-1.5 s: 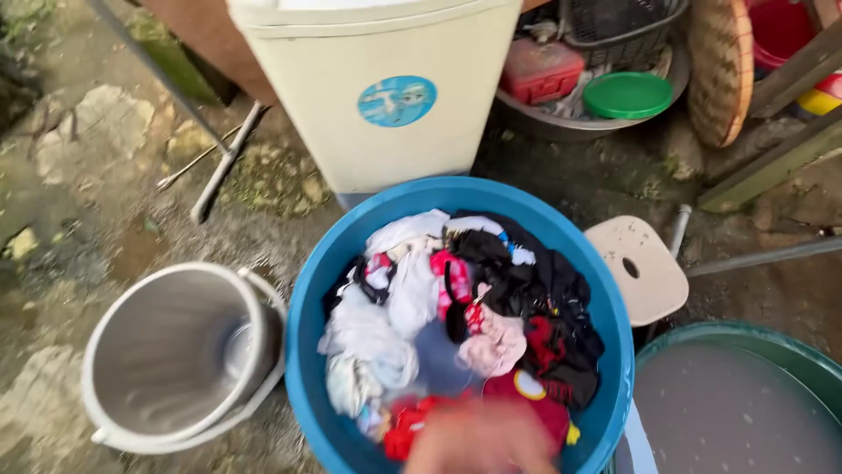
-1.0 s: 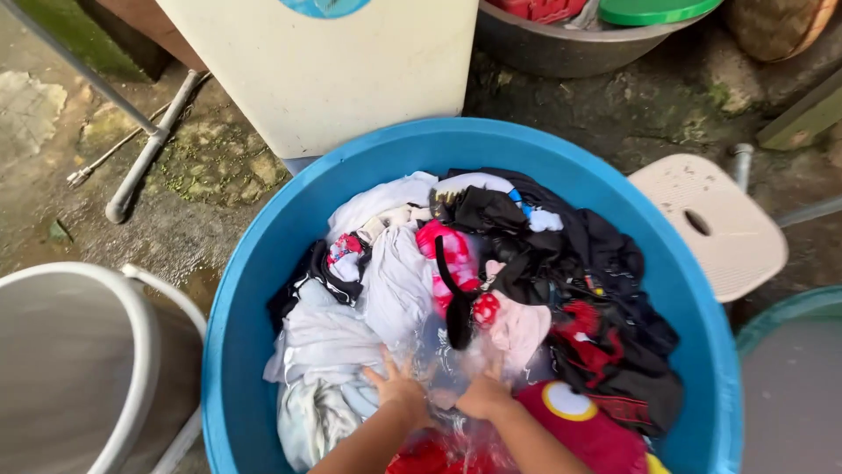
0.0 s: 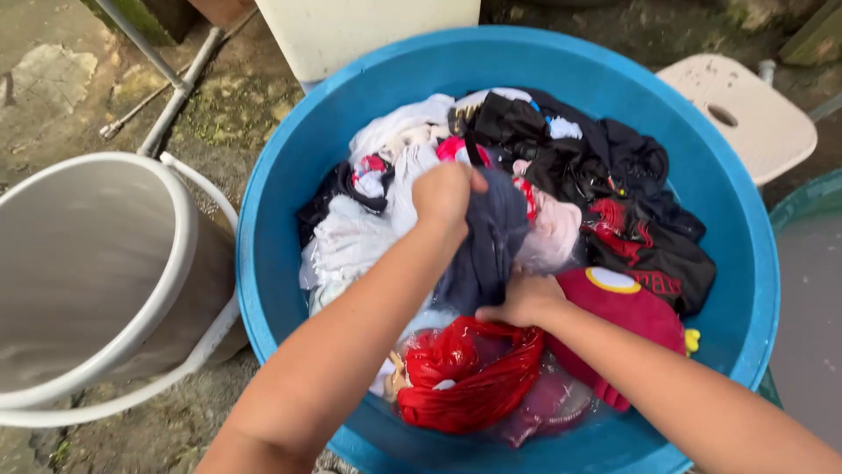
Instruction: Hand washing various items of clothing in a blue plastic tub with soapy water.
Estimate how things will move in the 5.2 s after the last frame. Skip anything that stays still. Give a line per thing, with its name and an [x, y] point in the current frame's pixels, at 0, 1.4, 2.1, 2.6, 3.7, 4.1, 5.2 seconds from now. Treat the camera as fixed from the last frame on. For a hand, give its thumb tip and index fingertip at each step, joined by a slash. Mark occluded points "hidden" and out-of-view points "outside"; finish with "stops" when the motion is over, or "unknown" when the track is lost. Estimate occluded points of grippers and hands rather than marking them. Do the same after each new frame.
red garment: [467, 379] [516, 254] [499, 266] [518, 208] [497, 247] [502, 257] [514, 269]
gray-blue garment: [484, 237] [447, 262] stops
left hand: [473, 181]/[473, 184] [500, 232]/[505, 194] [556, 250]/[556, 222] outside [456, 137]/[456, 116] [469, 201]/[466, 205] [525, 272]/[529, 229]
right hand: [480, 321]/[509, 272] [534, 274]/[542, 213] [553, 223]/[549, 221] [569, 147]/[560, 153] [571, 191]/[570, 200] [576, 188]/[581, 194] [574, 267]/[568, 228]

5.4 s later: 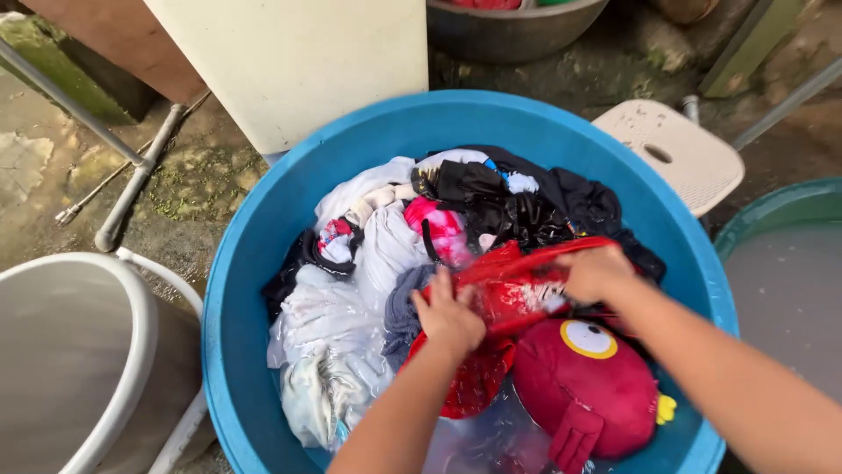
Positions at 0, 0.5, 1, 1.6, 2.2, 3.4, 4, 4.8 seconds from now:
red garment: [500, 303] [523, 217] [561, 42] [513, 266] [496, 273] [392, 192] [455, 222] [448, 285]
left hand: [474, 314]/[472, 278] [465, 45]/[458, 61] outside [495, 343]/[494, 285] [439, 323]/[435, 288] [228, 236]/[247, 230] [367, 219]/[401, 191] [414, 257]/[431, 257]
right hand: [565, 287]/[555, 258] outside outside [542, 307]/[505, 244] [553, 329]/[548, 272] [480, 159]/[479, 151] [501, 203]/[479, 188] [448, 316]/[428, 354]

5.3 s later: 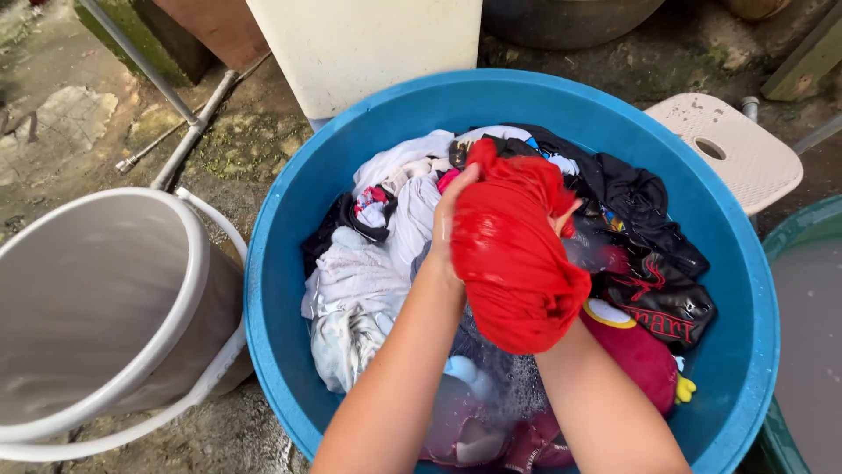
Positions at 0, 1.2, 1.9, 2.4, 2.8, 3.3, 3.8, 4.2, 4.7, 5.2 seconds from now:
red garment: [516, 248] [478, 267] [475, 304] [88, 235] [160, 343] stops
white printed cloth with turquoise trim: [346, 345] [346, 345] [346, 345] [346, 345] [346, 345] [369, 345] [387, 267] [450, 162] [480, 171] [487, 238]
light blue scalloped headband: [463, 373] [463, 373] [463, 373] [463, 373] [405, 358] [538, 274] [498, 305] stops
left hand: [466, 168]/[512, 172] [451, 190]/[493, 197] [508, 258]/[498, 258] [112, 195]/[127, 195] [191, 214]/[167, 187] [353, 317]/[337, 323] [402, 191]/[406, 198] [358, 160]/[383, 173] [447, 146]/[445, 134] [520, 291]/[530, 276]
right hand: [574, 195]/[512, 178] [556, 181]/[498, 165] [476, 203]/[486, 217] [386, 213]/[389, 212] [448, 362]/[443, 344] [539, 255]/[545, 250] [397, 327]/[404, 277] [475, 158]/[450, 135] [536, 148]/[500, 129] [499, 185]/[487, 194]

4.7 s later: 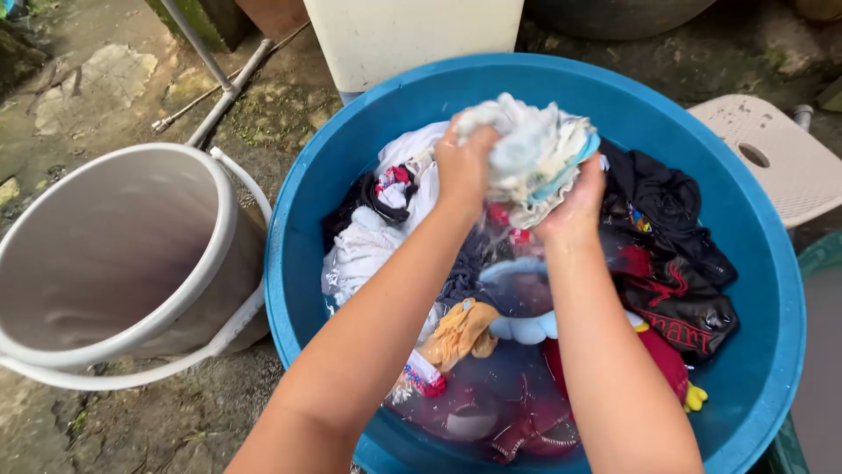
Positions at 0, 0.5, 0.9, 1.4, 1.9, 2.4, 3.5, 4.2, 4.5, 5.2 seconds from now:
white printed cloth with turquoise trim: [526, 155] [520, 229] [458, 246] [71, 199] [180, 244] stops
light blue scalloped headband: [524, 303] [524, 303] [524, 303] [524, 303] [499, 267] [467, 271] stops
bunch of tan and white socks: [447, 342] [447, 342] [447, 342] [456, 320] [413, 218] [494, 130] [365, 149] hidden hidden hidden
dusty pink bra: [500, 421] [500, 421] [500, 421] [500, 421] [500, 421] [500, 421] [500, 421] [469, 317] [467, 204] [474, 150]
left hand: [490, 128]/[489, 115] [549, 287]/[561, 272] [470, 298]/[487, 279] outside [412, 177]/[426, 194] [473, 90]/[500, 102] [390, 173]/[366, 161] [330, 175]/[324, 167] [466, 250]/[467, 241] [446, 174]/[440, 155]
right hand: [584, 138]/[548, 115] [534, 177]/[520, 184] [436, 215]/[433, 237] [433, 365]/[448, 343] [429, 214]/[427, 194] [519, 95]/[484, 97] [418, 191]/[424, 203] [461, 268]/[455, 265] [493, 153]/[488, 144] [526, 117]/[514, 124]

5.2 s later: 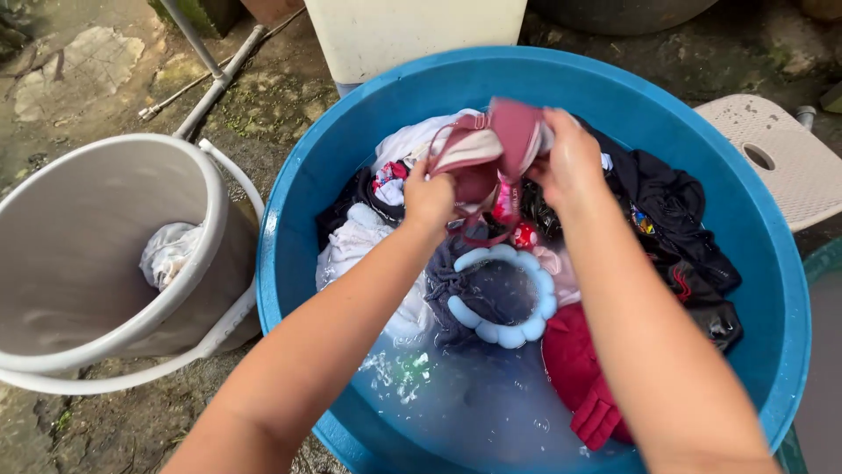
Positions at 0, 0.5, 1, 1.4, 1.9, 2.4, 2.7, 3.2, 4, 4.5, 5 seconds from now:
dusty pink bra: [489, 155] [488, 182] [477, 149] [509, 204] [496, 307] [115, 140] [161, 277] stops
small white sock with pink pattern: [391, 182] [391, 182] [391, 182] [391, 182] [391, 182] [391, 182] [392, 166] [406, 229] [522, 156] [503, 185] [140, 285]
left hand: [455, 178]/[448, 158] [456, 213]/[451, 177] [465, 124]/[464, 113] [521, 202]/[507, 193] [494, 325]/[510, 305] [83, 111]/[49, 98] [141, 200]/[60, 192] [323, 161]/[316, 167] [515, 145]/[519, 160] [390, 172]/[382, 172] [404, 234]/[380, 200]
right hand: [541, 121]/[528, 127] [530, 127]/[512, 129] [511, 137]/[490, 126] [509, 192]/[482, 190] [460, 191]/[436, 200] [377, 181]/[375, 185] [380, 193]/[379, 162] [388, 236]/[408, 216] [530, 139]/[523, 137] [501, 154]/[501, 166] [200, 100]/[220, 125]

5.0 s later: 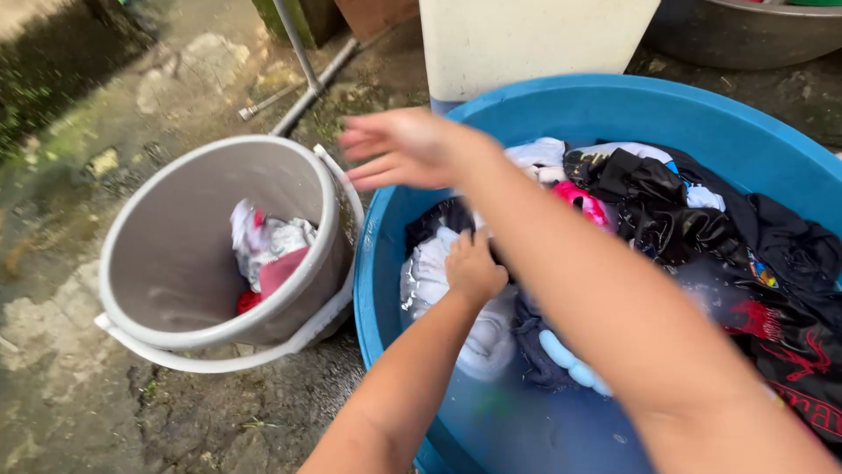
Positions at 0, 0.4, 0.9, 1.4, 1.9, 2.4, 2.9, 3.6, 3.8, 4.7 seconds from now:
black garment: [447, 221] [454, 237] [460, 203] [635, 188] [709, 239] [659, 238] [664, 262] [649, 236] [681, 243] [564, 299]
left hand: [502, 268]/[481, 229] [495, 285]/[489, 262] [458, 173]/[467, 182] [520, 21]/[541, 27] [553, 186]/[561, 215] [601, 200]/[620, 205] [626, 215]/[647, 254] [566, 188]/[570, 167] [610, 205]/[632, 192] [559, 313]/[554, 308]
right hand: [363, 113]/[361, 137] [532, 271]/[526, 257] [505, 286]/[516, 250] [521, 232]/[511, 232] [659, 198]/[650, 201] [681, 225]/[633, 250] [695, 209]/[654, 201] [697, 244]/[653, 209] [689, 225]/[628, 206] [525, 286]/[514, 298]

